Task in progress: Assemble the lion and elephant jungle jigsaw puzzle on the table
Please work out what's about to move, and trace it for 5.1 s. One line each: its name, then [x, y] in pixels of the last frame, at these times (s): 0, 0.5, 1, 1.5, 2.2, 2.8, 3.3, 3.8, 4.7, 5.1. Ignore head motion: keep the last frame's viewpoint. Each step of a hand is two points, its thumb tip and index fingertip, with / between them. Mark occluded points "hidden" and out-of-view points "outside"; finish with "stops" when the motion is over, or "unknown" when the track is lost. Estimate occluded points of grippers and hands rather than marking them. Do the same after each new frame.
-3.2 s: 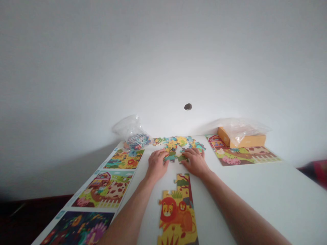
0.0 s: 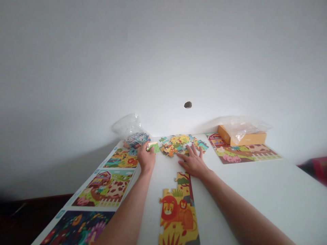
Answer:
green treetop puzzle piece: [154, 147] [180, 158] [182, 157] [182, 158] [182, 159] [183, 160] [183, 165] stops
left hand: [152, 147]/[150, 142] [173, 153]/[176, 148] [177, 163]/[179, 150] [174, 161]/[179, 150] [175, 163]/[178, 150] [179, 170]/[180, 152] [181, 175]/[180, 154] [179, 171]/[179, 158] stops
right hand: [180, 161]/[178, 154] [184, 156]/[182, 150] [185, 155]/[184, 150] [185, 155]/[186, 152] [190, 149]/[187, 148] [187, 153]/[186, 154] [186, 158]/[185, 159] stops

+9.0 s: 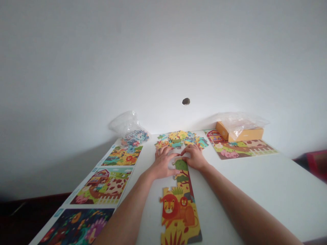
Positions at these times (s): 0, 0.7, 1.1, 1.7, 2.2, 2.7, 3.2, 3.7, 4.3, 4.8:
orange puzzle piece: hidden [164, 145] [165, 145] [164, 146] [162, 145] [158, 145] [153, 145] [149, 147] stops
left hand: [179, 173]/[179, 156] [167, 153]/[163, 143] [160, 152]/[160, 146] [167, 153]/[168, 146] [172, 158]/[174, 150] [171, 157]/[173, 148] [170, 156]/[169, 147] [170, 156]/[169, 148] [170, 156]/[169, 149] [179, 169]/[180, 160]
right hand: [184, 158]/[181, 156] [185, 157]/[182, 156] [186, 155]/[183, 155] [188, 150]/[189, 141] [180, 155]/[178, 148] [184, 155]/[181, 148] [182, 152]/[182, 146] [183, 152]/[183, 147] [187, 153]/[183, 146] [190, 150]/[187, 145]

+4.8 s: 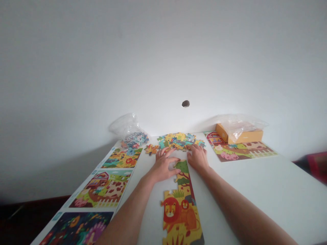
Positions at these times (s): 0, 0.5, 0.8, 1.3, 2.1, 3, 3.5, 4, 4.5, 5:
blue and yellow puzzle piece: hidden hidden hidden hidden hidden [193, 146] [194, 147] [187, 150] stops
left hand: [179, 171]/[181, 162] [183, 174]/[183, 163] [171, 159]/[174, 152] [167, 157]/[169, 153] [171, 160]/[174, 154] [183, 171]/[186, 159] [178, 161]/[178, 152] [177, 161]/[178, 155] [174, 160]/[174, 151] [173, 160]/[175, 153]
right hand: [190, 152]/[187, 147] [188, 150]/[186, 148] [191, 153]/[187, 148] [190, 151]/[188, 149] [192, 150]/[191, 145] [195, 150]/[193, 143] [200, 150]/[196, 144] [188, 153]/[185, 148] [189, 150]/[192, 142] [188, 152]/[191, 142]

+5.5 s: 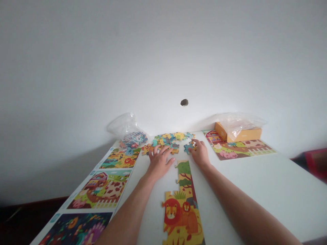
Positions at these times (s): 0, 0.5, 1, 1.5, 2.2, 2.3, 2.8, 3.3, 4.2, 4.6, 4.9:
assembled lion puzzle section: [182, 212] [182, 212] [183, 211] [184, 210] [184, 210] [184, 210] [184, 210] [188, 210] stops
blue and yellow puzzle piece: [189, 148] [174, 151] [167, 153] [165, 156] hidden hidden hidden hidden hidden hidden hidden
blue elephant puzzle piece: [190, 135] [190, 135] [190, 135] [190, 135] [188, 136] [189, 141] [190, 150] [191, 151] [189, 150] [180, 157] [174, 151]
left hand: [173, 158]/[174, 150] [170, 151]/[171, 145] [162, 150]/[166, 147] [167, 157]/[168, 149] [174, 163]/[180, 158] [174, 162]/[179, 158] [179, 173]/[182, 164] [182, 173]/[184, 164] [175, 161]/[177, 147] [179, 165]/[182, 150] [173, 157]/[173, 146]
right hand: [191, 148]/[192, 140] [180, 155]/[180, 151] [183, 163]/[180, 160] [187, 151]/[188, 142] [190, 143]/[190, 139] [192, 145]/[192, 143] [195, 157]/[192, 142] [195, 158]/[191, 143] [194, 149]/[193, 143] [186, 154]/[184, 150] [188, 160]/[186, 146]

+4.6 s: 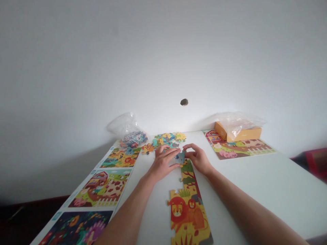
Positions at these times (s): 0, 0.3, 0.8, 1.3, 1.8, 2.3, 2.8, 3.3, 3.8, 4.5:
blue elephant puzzle piece: [180, 157] [173, 150] [172, 152] [176, 155] [175, 155] [177, 161] [178, 162] stops
left hand: [179, 165]/[181, 150] [172, 157]/[173, 146] [171, 158]/[171, 145] [174, 160]/[176, 151] [173, 160]/[175, 152] [176, 168]/[178, 161] [177, 169]/[179, 164] [177, 170]/[181, 154] [180, 171]/[182, 165] [179, 171]/[182, 156]
right hand: [185, 154]/[184, 150] [188, 160]/[186, 146] [189, 161]/[185, 143] [186, 160]/[182, 143] [198, 154]/[192, 146] [196, 155]/[192, 149] stops

